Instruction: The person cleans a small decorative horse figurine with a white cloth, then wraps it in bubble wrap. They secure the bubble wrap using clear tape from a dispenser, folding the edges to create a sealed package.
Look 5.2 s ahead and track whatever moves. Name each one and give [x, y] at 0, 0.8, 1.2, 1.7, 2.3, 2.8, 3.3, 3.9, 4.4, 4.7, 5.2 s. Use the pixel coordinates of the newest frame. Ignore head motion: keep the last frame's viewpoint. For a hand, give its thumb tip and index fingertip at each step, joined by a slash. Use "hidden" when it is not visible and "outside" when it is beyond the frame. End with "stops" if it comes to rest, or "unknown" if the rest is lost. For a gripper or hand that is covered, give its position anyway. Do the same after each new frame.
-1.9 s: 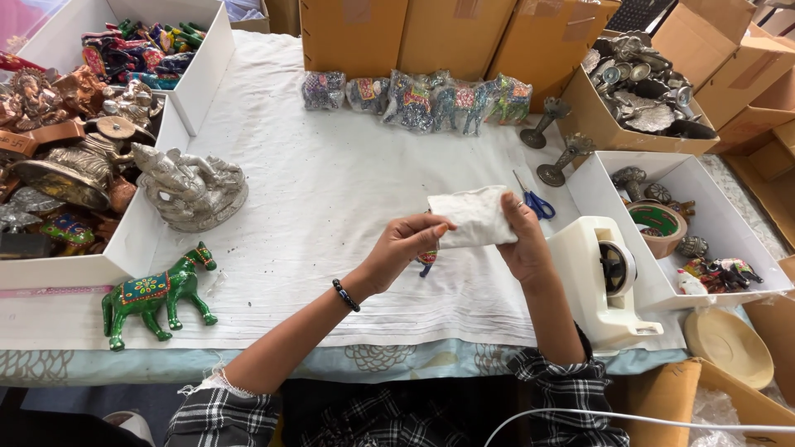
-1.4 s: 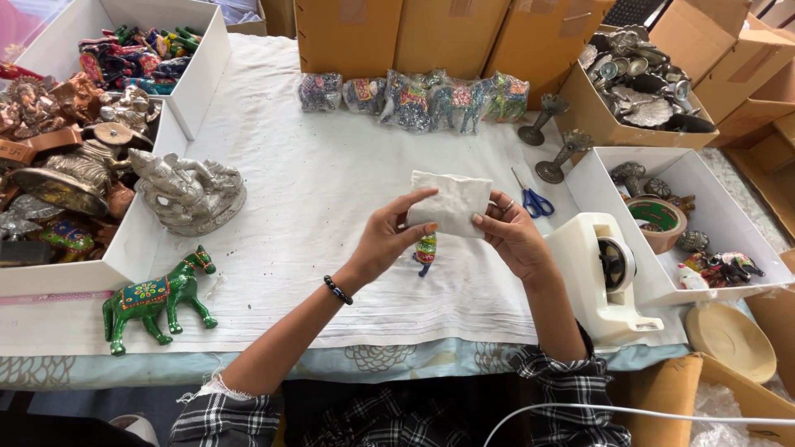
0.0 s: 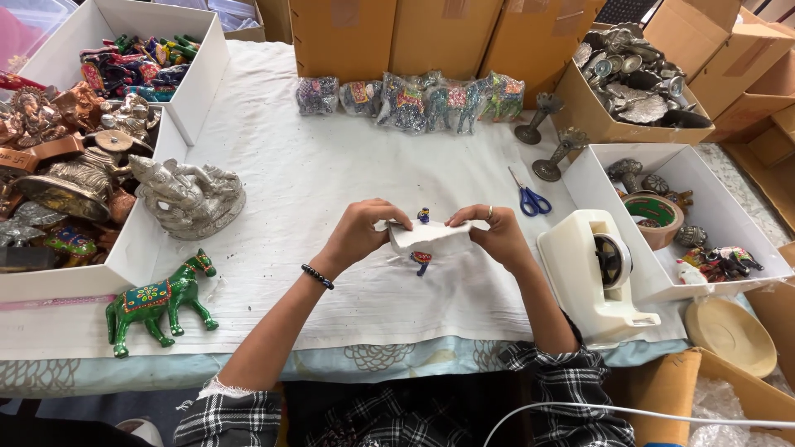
white cloth: [430, 235] [432, 241] [416, 240] [414, 239] [422, 217] [413, 214] [411, 209] [414, 212] stops
small blue painted horse figurine: [422, 251] [422, 251] [422, 251] [419, 243] [429, 237] stops
left hand: [399, 235]/[408, 226] [395, 241]/[412, 237] [389, 216]/[403, 201] [399, 203]/[394, 192] [408, 207]/[386, 189] [409, 211]/[390, 184] [411, 224]/[385, 183] [396, 202]/[368, 185] [393, 214]/[403, 204] [395, 215]/[403, 205] [401, 215]/[402, 208]
right hand: [469, 238]/[454, 226] [447, 261]/[444, 242] [453, 218]/[443, 195] [439, 230]/[436, 216] [436, 223]/[443, 219] [431, 226]/[451, 191] [442, 215]/[456, 187] [452, 196]/[443, 181] [443, 212]/[433, 194] [443, 212]/[431, 196] [440, 214]/[438, 184]

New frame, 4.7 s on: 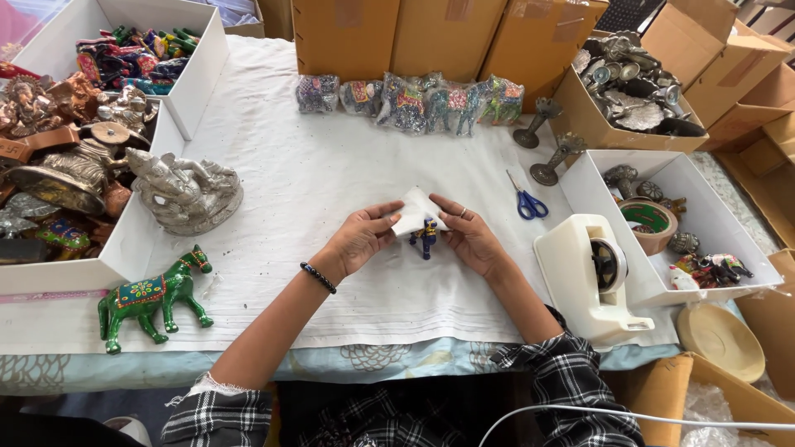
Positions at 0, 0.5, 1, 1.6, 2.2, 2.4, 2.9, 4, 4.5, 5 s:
white cloth: [416, 211] [420, 210] [415, 213] [411, 229] [413, 227] [414, 225] [415, 228] [423, 227] [426, 237] [418, 235]
left hand: [395, 215]/[403, 205] [401, 215]/[402, 208] [416, 239]/[401, 210] [423, 252]/[404, 188] [425, 247]/[408, 216] [426, 242]/[413, 216] [423, 244]/[420, 220] [428, 245]/[442, 222] [429, 245]/[435, 239] [421, 254]/[424, 246]
right hand: [443, 213]/[431, 197] [440, 215]/[438, 185] [436, 223]/[437, 194] [441, 233]/[421, 219] [429, 240]/[424, 220] [430, 238]/[427, 223] [436, 237]/[430, 226] [431, 249]/[429, 225] stops

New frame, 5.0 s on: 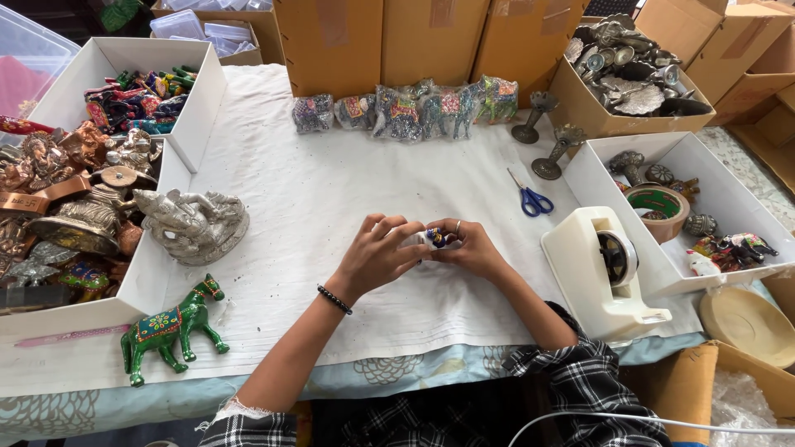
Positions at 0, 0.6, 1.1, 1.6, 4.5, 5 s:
white cloth: [415, 241] [403, 240] [389, 215] [420, 233] [279, 206] [279, 206]
small blue painted horse figurine: [434, 240] [423, 241] [409, 240] [416, 245] [453, 228] [453, 228]
left hand: [420, 259]/[422, 251] [408, 254]/[417, 237] [383, 214]/[389, 212] [423, 250]/[412, 231] [408, 194]/[408, 170] [683, 227]/[688, 139]
right hand: [428, 256]/[426, 232] [425, 261]/[427, 236] [434, 237]/[433, 235] [437, 239]/[438, 236] unknown

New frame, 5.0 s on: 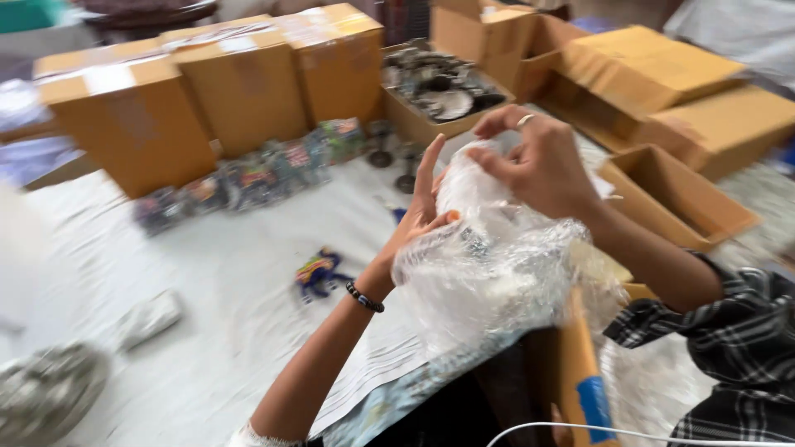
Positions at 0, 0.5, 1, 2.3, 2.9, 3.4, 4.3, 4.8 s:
small blue painted horse figurine: [319, 273] [319, 273] [319, 273] [319, 273] [321, 244] [330, 243] [349, 221] [324, 238]
clear bubble wrap sheet: [487, 255] [233, 269] [254, 270] [249, 265] [278, 293] [295, 271] [287, 292] [287, 292]
left hand: [450, 211]/[440, 143] [154, 257]/[209, 218] [273, 335]/[262, 293] [151, 271]/[165, 263] [198, 289]/[206, 280] [215, 292]/[187, 270] [296, 288]/[278, 264] [307, 296]/[296, 269]
right hand: [475, 150]/[488, 130] [280, 224]/[273, 208] [269, 215]/[266, 197] [346, 225]/[345, 226] [322, 251]/[333, 236] [345, 236]/[337, 223] [367, 224]/[368, 212] [351, 227]/[344, 222]

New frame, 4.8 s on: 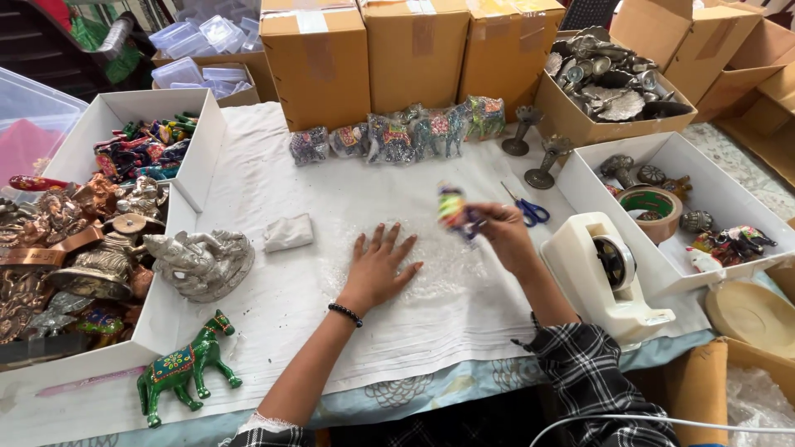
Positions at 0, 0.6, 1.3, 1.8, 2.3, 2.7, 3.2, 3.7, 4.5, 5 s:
small blue painted horse figurine: [457, 215] [398, 254] [389, 262] [389, 263] [381, 270] [384, 281] [392, 280] [396, 294] [397, 287] [397, 287]
clear bubble wrap sheet: [404, 258] [404, 258] [404, 258] [405, 255] [405, 265] [407, 266] [405, 265] [417, 258] [429, 257] [438, 254]
left hand: [418, 266]/[413, 237] [385, 239]/[390, 219] [415, 284]/[395, 234] [417, 286]/[394, 238] [416, 292]/[407, 236] [410, 279]/[415, 243] [405, 255]/[404, 246] [393, 247]/[394, 237] [413, 260]/[403, 256] [417, 266]/[423, 262]
right hand: [480, 213]/[474, 206] [434, 243]/[425, 236] [457, 237]/[484, 208] [459, 222]/[465, 231] [443, 228]/[446, 233] [441, 236]/[435, 236] [426, 259]/[417, 249] [420, 269]/[431, 259] [446, 244]/[442, 252] [464, 242]/[473, 222]

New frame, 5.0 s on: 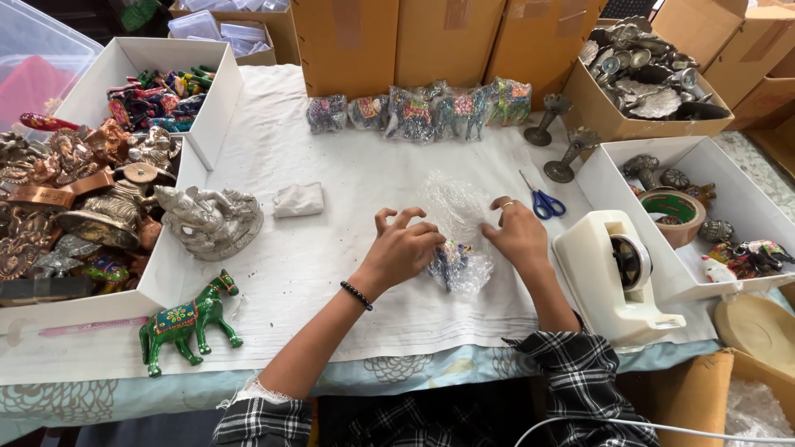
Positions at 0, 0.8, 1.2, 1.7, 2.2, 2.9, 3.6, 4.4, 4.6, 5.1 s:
small blue painted horse figurine: [447, 260] [443, 261] [438, 268] [436, 264] [437, 266] [441, 232] [424, 247] stops
clear bubble wrap sheet: [456, 238] [450, 242] [447, 261] [436, 263] [437, 267] [433, 219] [420, 238] [437, 245] [432, 254] [429, 256]
left hand: [432, 249]/[439, 245] [435, 246]/[431, 219] [427, 250]/[442, 206] [418, 277]/[423, 278] [411, 290]/[419, 288] [416, 262]/[412, 251] [398, 240]/[386, 229] [405, 257]/[429, 248] [420, 291]/[432, 262] [383, 224]/[371, 249]
right hand: [482, 229]/[493, 210] [489, 238]/[468, 234] [476, 260]/[456, 251] [474, 288]/[473, 281] [446, 262]/[446, 247] [448, 253]/[447, 218] [439, 255]/[453, 264] [488, 227]/[485, 234] [496, 207]/[491, 205] [468, 230]/[472, 222]

